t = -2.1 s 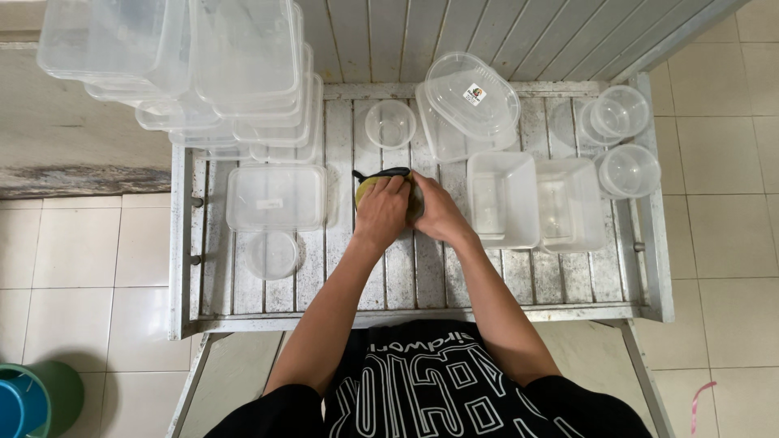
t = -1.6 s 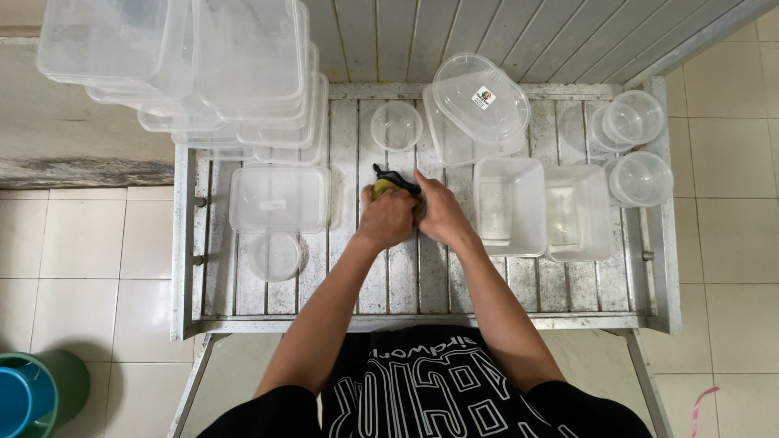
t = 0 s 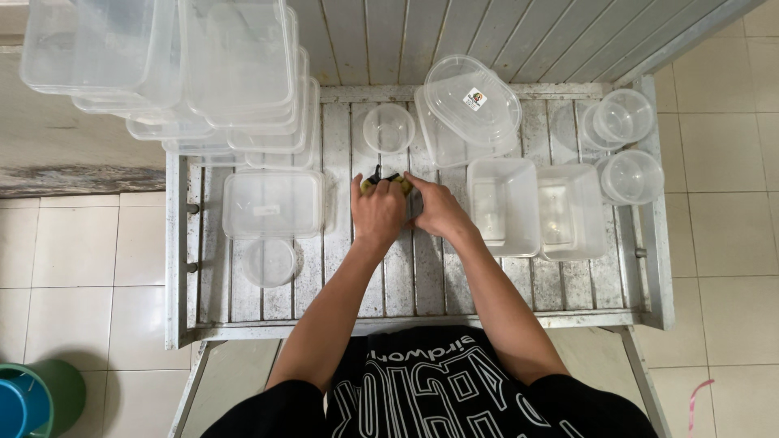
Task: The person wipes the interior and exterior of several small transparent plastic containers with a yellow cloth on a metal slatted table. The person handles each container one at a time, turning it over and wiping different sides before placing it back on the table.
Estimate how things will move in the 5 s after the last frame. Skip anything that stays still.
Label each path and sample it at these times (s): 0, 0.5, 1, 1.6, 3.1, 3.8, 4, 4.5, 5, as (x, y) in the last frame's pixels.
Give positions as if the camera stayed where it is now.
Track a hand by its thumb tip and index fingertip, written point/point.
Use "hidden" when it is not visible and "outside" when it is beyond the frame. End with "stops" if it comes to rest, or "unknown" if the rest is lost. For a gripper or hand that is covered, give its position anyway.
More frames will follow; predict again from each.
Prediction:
left hand: (394, 193)/(395, 194) (405, 209)/(414, 200) (395, 210)/(394, 212) (391, 214)/(382, 206) (400, 211)/(403, 206) (398, 212)/(391, 217) (405, 208)/(407, 211) (390, 199)/(390, 194) (397, 215)/(400, 216)
right hand: (418, 226)/(407, 173) (418, 216)/(406, 168) (408, 230)/(403, 174) (407, 231)/(402, 173) (415, 219)/(399, 172) (402, 224)/(401, 169) (411, 215)/(399, 168) (407, 224)/(398, 172) (410, 218)/(401, 167)

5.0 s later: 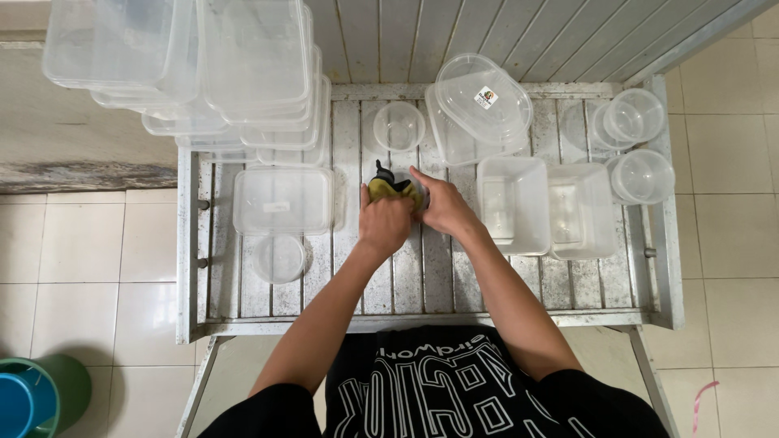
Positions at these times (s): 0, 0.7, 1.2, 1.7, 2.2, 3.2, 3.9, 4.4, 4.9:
yellow cloth with black edge: (387, 187) (384, 178) (406, 194) (390, 183) (389, 181) (384, 204) (413, 208) (410, 214) (412, 192)
small round clear plastic container: (405, 196) (408, 198) (407, 200) (406, 200) (404, 197) (403, 201) (410, 205) (418, 183) (409, 193)
left hand: (408, 213)/(410, 214) (395, 202)/(397, 208) (407, 200)/(413, 191) (408, 201)/(411, 199) (387, 206)/(388, 210) (372, 183)/(381, 185) (419, 201)/(418, 173) (389, 184)/(390, 154) (412, 190)/(411, 160)
right hand: (421, 216)/(412, 165) (414, 224)/(410, 170) (426, 214)/(408, 170) (426, 214)/(407, 169) (409, 227)/(407, 170) (410, 222)/(407, 217) (419, 193)/(408, 194) (443, 178)/(432, 172) (418, 184)/(409, 180)

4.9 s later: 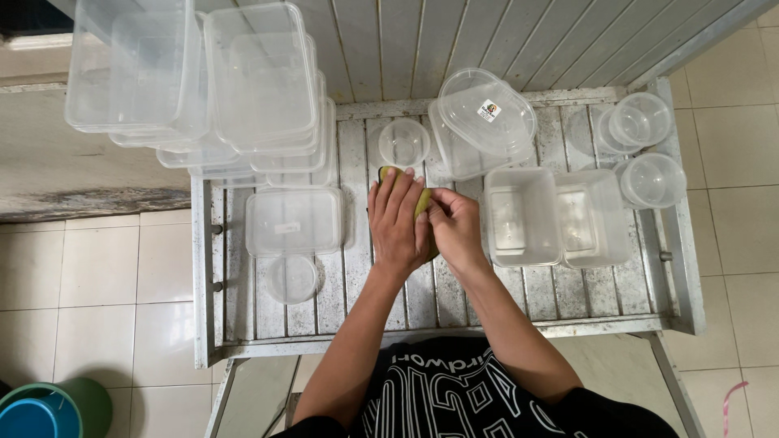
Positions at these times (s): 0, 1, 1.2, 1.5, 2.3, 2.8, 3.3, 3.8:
yellow cloth with black edge: (420, 209) (418, 222) (431, 241) (417, 242) (421, 239) (416, 210) (425, 243) (427, 251)
small round clear plastic container: (416, 209) (424, 219) (427, 211) (421, 216) (423, 198) (429, 193) (429, 201) (422, 221)
left hand: (420, 208)/(418, 177) (438, 214)/(438, 184) (415, 197)/(425, 174) (390, 188)/(405, 189) (390, 194)/(396, 167) (434, 216)/(416, 188) (407, 194)/(418, 173) (423, 208)/(424, 204)
right hand: (426, 200)/(416, 196) (440, 209)/(428, 211) (438, 213)/(426, 211) (441, 210)/(430, 204) (453, 206)/(448, 202) (445, 196)/(441, 188) (434, 216)/(427, 213) (437, 215)/(432, 214)

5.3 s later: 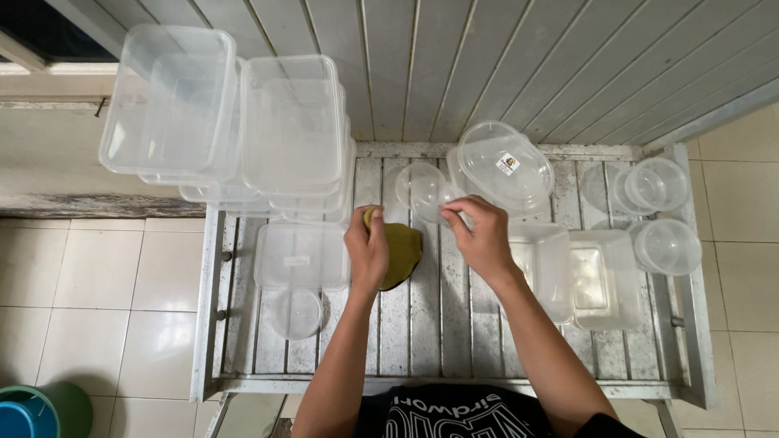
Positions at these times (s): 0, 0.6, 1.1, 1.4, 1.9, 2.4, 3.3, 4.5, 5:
yellow cloth with black edge: (397, 249) (408, 226) (409, 223) (404, 236) (414, 289) (469, 323) (662, 253) (562, 212) (395, 248)
small round clear plastic container: (435, 198) (424, 188) stops
small round clear plastic container: (667, 247) (667, 247) (667, 247) (667, 247) (667, 247) (667, 247) (678, 258) (573, 230) (425, 260)
small round clear plastic lid: (671, 247) (671, 247) (671, 247) (671, 247) (671, 247) (671, 247) (679, 256) (571, 226) (430, 253)
left hand: (375, 212)/(381, 210) (401, 188)/(395, 185) (401, 186)/(395, 167) (396, 203)/(385, 190) (420, 263)/(410, 253) (475, 311)/(470, 297) (684, 263)/(666, 247) (566, 236)/(566, 216) (422, 274)/(405, 243)
right hand: (445, 213)/(445, 208) (427, 206)/(423, 205) (428, 205)/(422, 206) (419, 218)/(414, 201) (421, 265)/(415, 257) (493, 304)/(498, 283) (680, 285)/(722, 247) (590, 252)/(606, 228) (431, 271)/(442, 256)

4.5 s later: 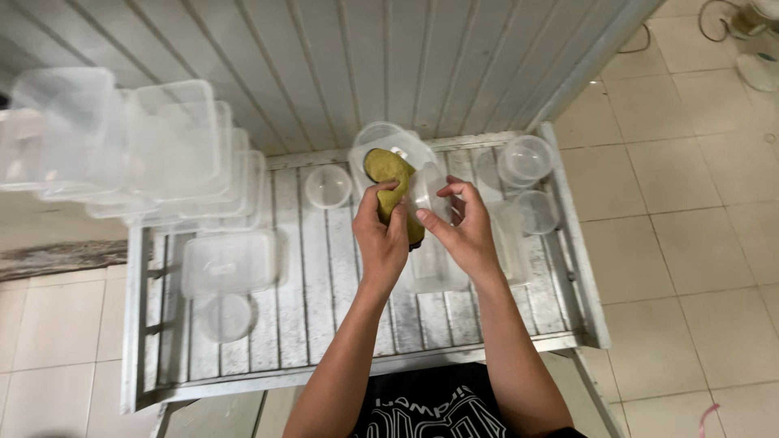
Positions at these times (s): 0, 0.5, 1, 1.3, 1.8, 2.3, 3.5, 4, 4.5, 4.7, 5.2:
yellow cloth with black edge: (391, 183) (262, 237) (279, 248) (293, 250) (290, 250) (305, 259) (276, 270) (266, 249) (266, 246) (284, 259) (265, 263)
small round clear plastic container: (426, 201) (302, 249) (308, 265) (315, 268) (308, 270) (317, 267) (334, 281) hidden hidden hidden hidden
small round clear plastic lid: (432, 198) (313, 244) (319, 261) (326, 262) (330, 260) (329, 255) (335, 238) (308, 254) (301, 252) (311, 246) (302, 241)
left hand: (399, 203)/(395, 185) (290, 258)/(271, 232) (320, 279)/(289, 245) (329, 282)/(299, 249) (324, 282)/(294, 253) (325, 265)/(313, 246) (269, 267)/(263, 262) (293, 267)/(284, 247) (283, 255)/(271, 220) (276, 260)/(275, 230) (298, 269)/(289, 254)
right hand: (421, 213)/(440, 192) (300, 254)/(313, 241) (318, 260)/(319, 255) (329, 260)/(327, 258) (338, 256)/(333, 256) (329, 269)/(328, 260) (342, 250)/(347, 245) (307, 253)/(306, 245) (302, 255)/(297, 249) stops

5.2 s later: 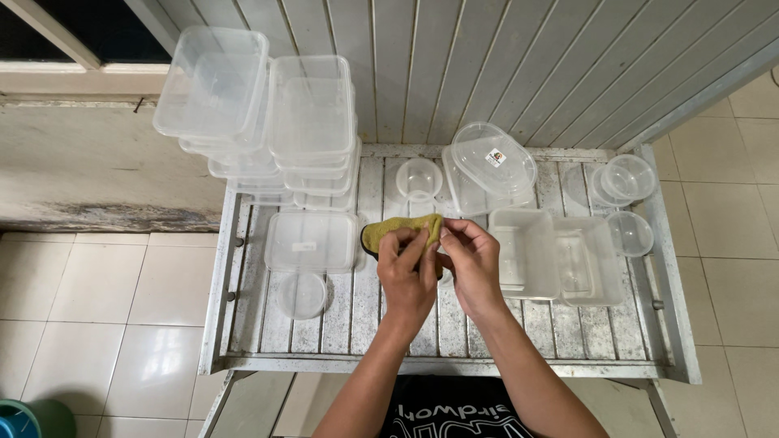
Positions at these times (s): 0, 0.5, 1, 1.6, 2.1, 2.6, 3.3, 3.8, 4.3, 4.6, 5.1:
yellow cloth with black edge: (402, 232) (422, 228) (409, 232) (423, 235) (430, 235) (430, 240) (428, 235) (425, 234) (427, 240) (427, 233) (422, 242)
small round clear plastic lid: (424, 219) (433, 216) (429, 226) (437, 215) (435, 230) (436, 227) (442, 215) (431, 234) (431, 223) (433, 231) (431, 223)
left hand: (433, 243)/(427, 226) (420, 228)/(419, 214) (432, 241)/(430, 227) (439, 243)/(434, 235) (433, 226)/(424, 219) (444, 251)/(439, 238) (430, 239)/(428, 227) (427, 229)/(423, 219) (427, 242)/(426, 231) (427, 231)/(423, 220) (418, 236)/(416, 226)
right hand: (445, 230)/(436, 225) (453, 228)/(447, 221) (443, 233)/(435, 229) (454, 229)/(451, 222) (451, 241)/(447, 234) (456, 235)/(450, 231) (460, 229)/(456, 225) (439, 237)/(435, 233) (450, 233)/(445, 227) (440, 237)/(436, 233) (442, 236)/(439, 230)

